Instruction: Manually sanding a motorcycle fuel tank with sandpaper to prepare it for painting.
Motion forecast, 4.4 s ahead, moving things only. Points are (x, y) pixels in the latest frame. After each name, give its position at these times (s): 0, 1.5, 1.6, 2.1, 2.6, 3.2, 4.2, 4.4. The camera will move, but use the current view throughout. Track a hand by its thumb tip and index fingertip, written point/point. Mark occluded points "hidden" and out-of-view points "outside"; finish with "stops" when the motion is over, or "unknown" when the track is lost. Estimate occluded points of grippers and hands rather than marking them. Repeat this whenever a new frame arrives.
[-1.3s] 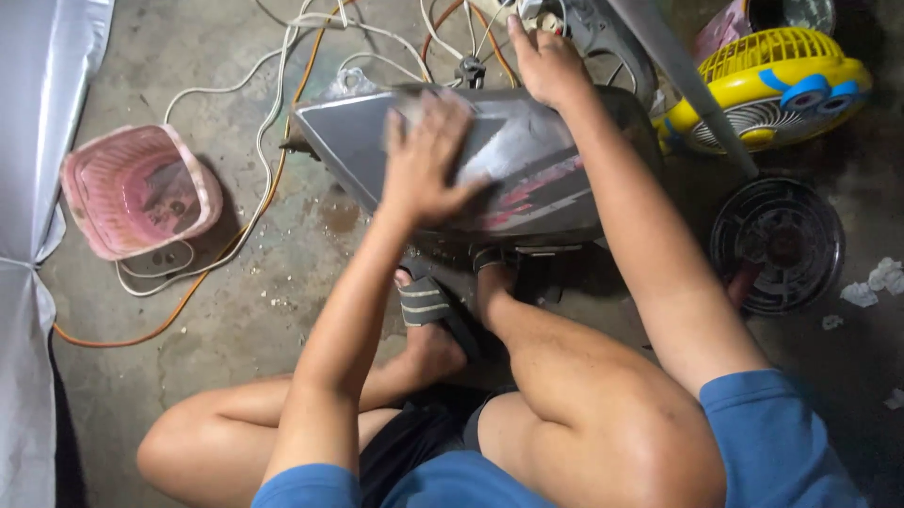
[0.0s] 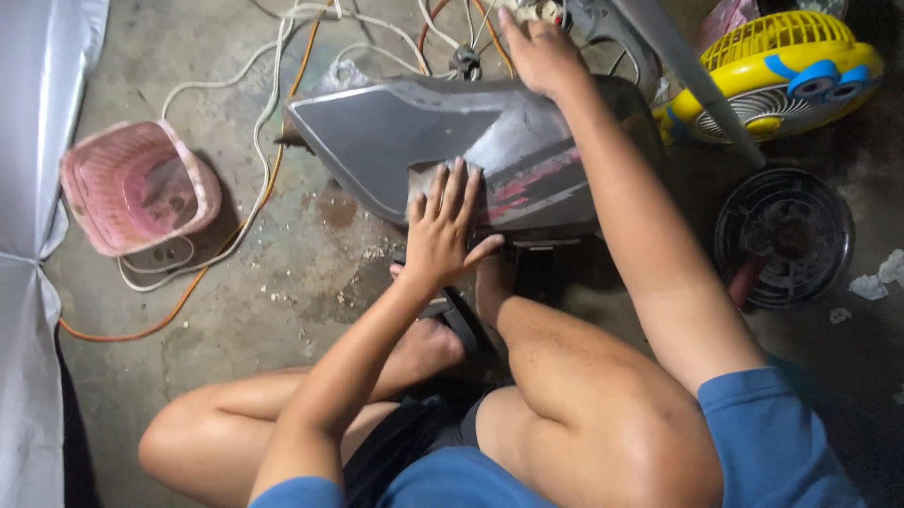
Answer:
grey motorcycle fuel tank: (483, 159) (494, 138) (491, 132) (473, 149) (480, 153) (515, 124) (476, 164) (478, 160)
piece of sandpaper: (441, 189) (377, 131) (331, 140) (327, 143) (367, 162) (377, 140) (305, 144) (319, 149)
left hand: (502, 239)/(473, 172) (452, 153)/(394, 106) (384, 117)/(331, 106) (371, 137)/(329, 115) (411, 181)/(376, 145) (393, 174)/(382, 131) (338, 175)/(309, 128) (346, 161)/(316, 131)
right hand: (504, 16)/(518, 47) (506, 28)/(523, 51) (505, 32)/(519, 56) (474, 62)/(506, 82) (473, 89)/(497, 81) (511, 33)/(534, 24) (446, 75)/(483, 36) (428, 54)/(457, 13)

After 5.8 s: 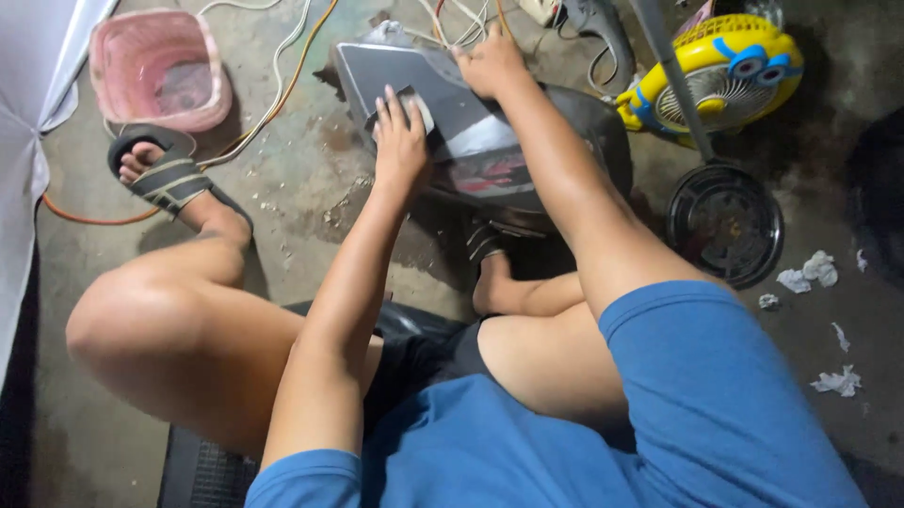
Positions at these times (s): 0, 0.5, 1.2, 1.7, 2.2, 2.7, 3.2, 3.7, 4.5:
piece of sandpaper: (403, 116) (405, 111) (415, 117) (418, 112) (423, 120) (419, 120) (385, 75) (427, 105) (428, 99)
left hand: (419, 139)/(409, 102) (440, 112)/(420, 99) (454, 127)/(421, 91) (458, 119)/(425, 86) (461, 131)/(433, 96) (457, 141)/(435, 98) (422, 88)/(397, 49) (457, 133)/(452, 89) (461, 139)/(455, 81)

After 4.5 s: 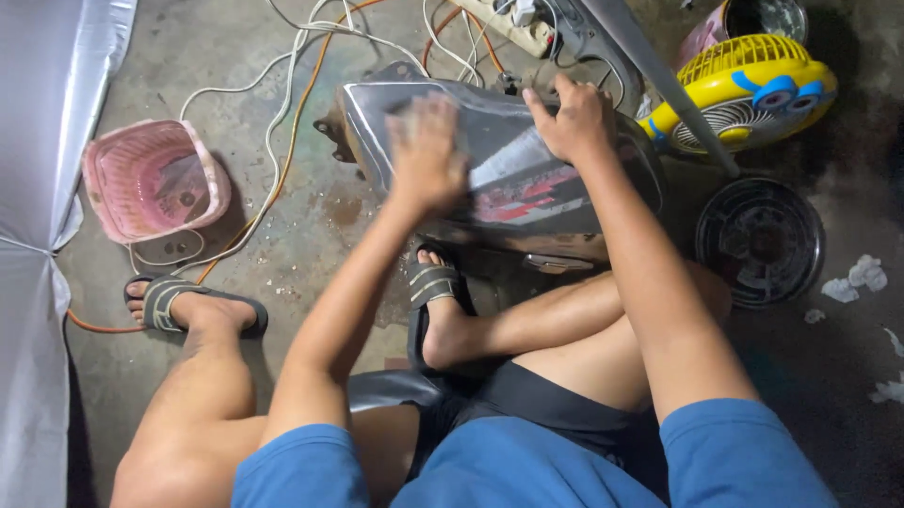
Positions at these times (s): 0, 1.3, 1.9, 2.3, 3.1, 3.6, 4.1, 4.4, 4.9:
piece of sandpaper: (422, 124) (427, 141) (430, 147) (407, 76) (416, 127) (410, 140) (406, 123) (394, 106) (417, 115)
left hand: (464, 161)/(449, 101) (468, 167)/(453, 119) (477, 164)/(455, 119) (446, 88)/(415, 44) (461, 148)/(434, 98) (449, 156)/(424, 110) (447, 140)/(420, 95) (434, 122)/(408, 80) (457, 126)/(431, 85)

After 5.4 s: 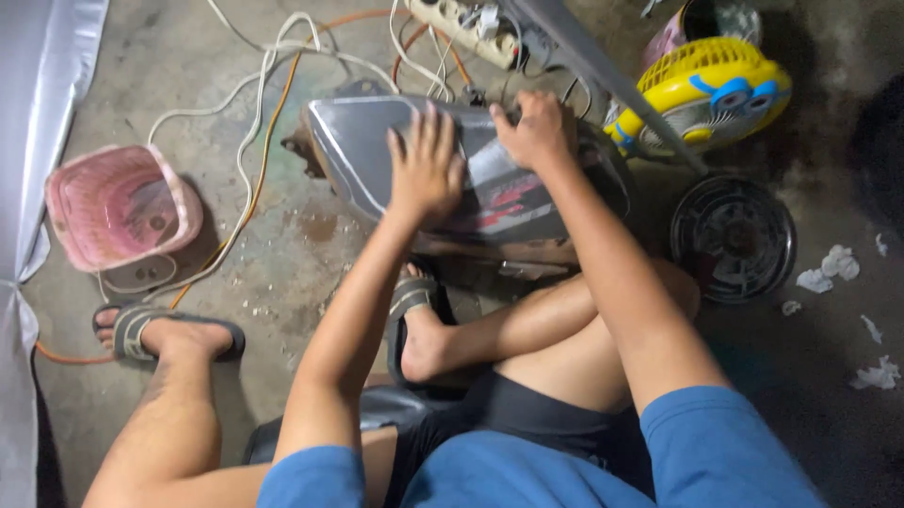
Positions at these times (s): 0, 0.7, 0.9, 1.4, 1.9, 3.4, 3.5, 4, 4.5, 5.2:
piece of sandpaper: (424, 140) (412, 122) (446, 132) (414, 104) (451, 123) (407, 134) (452, 165) (398, 131) (438, 166) (444, 164)
left hand: (462, 161)/(445, 116) (454, 137)/(434, 94) (487, 154)/(469, 109) (453, 112)/(430, 71) (492, 144)/(473, 99) (451, 152)/(429, 106) (490, 192)/(483, 143) (453, 154)/(422, 104) (495, 207)/(456, 137) (493, 214)/(472, 141)

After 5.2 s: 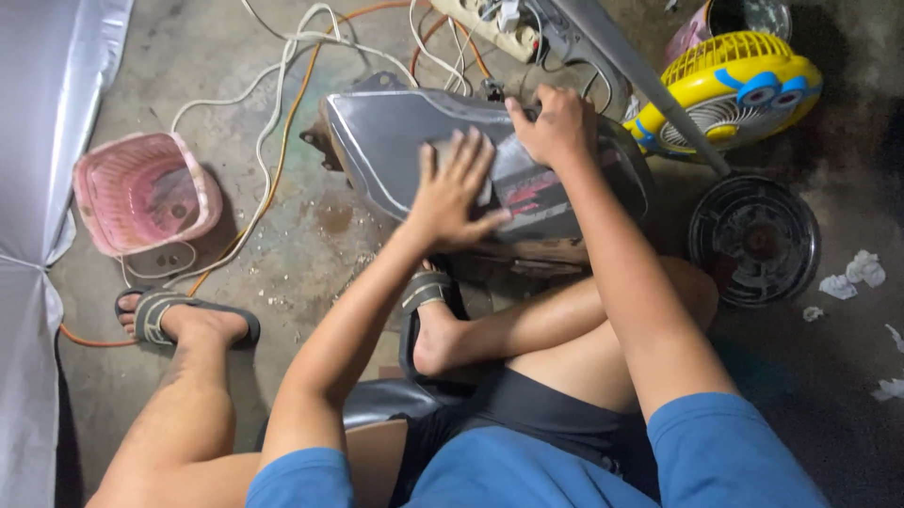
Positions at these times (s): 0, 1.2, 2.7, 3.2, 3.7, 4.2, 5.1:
piece of sandpaper: (459, 167) (403, 123) (401, 137) (443, 166) (398, 144) (397, 146) (371, 108)
left hand: (507, 217)/(487, 144) (455, 146)/(426, 92) (458, 151)/(414, 101) (498, 201)/(467, 142) (451, 156)/(411, 112) (454, 161)/(409, 114) (430, 138)/(403, 81)

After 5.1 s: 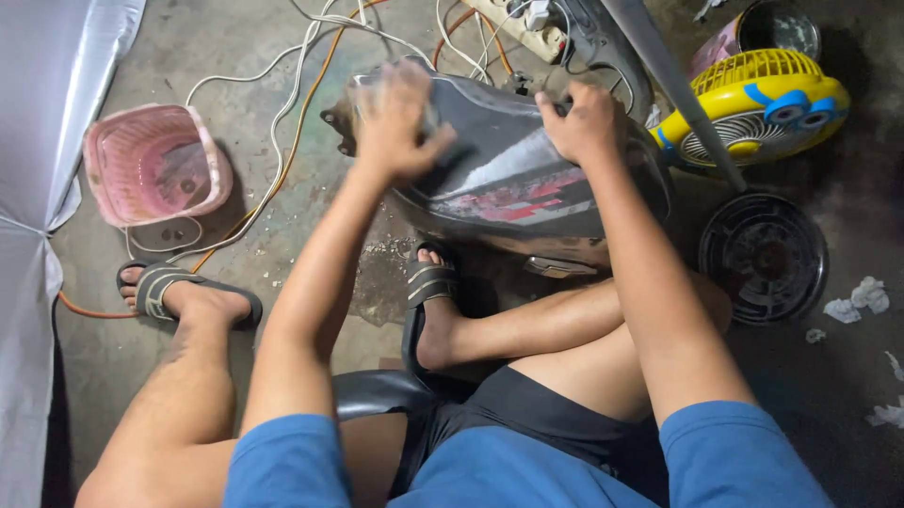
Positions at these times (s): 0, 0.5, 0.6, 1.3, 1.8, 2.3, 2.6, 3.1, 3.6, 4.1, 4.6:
piece of sandpaper: (391, 96) (402, 99) (438, 134) (453, 143) (388, 94) (436, 127) (429, 117) (429, 117) (459, 144) (427, 117) (464, 147)
left hand: (449, 130)/(425, 71) (466, 137)/(428, 69) (485, 177)/(467, 109) (500, 195)/(487, 125) (441, 107)/(403, 56) (497, 172)/(462, 98) (490, 149)/(453, 84) (485, 146)/(449, 84) (507, 189)/(490, 123) (482, 150)/(451, 89) (512, 203)/(495, 130)
right hand: (542, 96)/(566, 110) (539, 98)/(564, 115) (539, 101)/(563, 115) (539, 100)/(564, 116) (538, 99)/(564, 117) (539, 95)/(562, 113) (541, 96)/(564, 111) (540, 86)/(566, 92) (542, 97)/(559, 97) (530, 115)/(544, 113) (532, 117)/(542, 116)

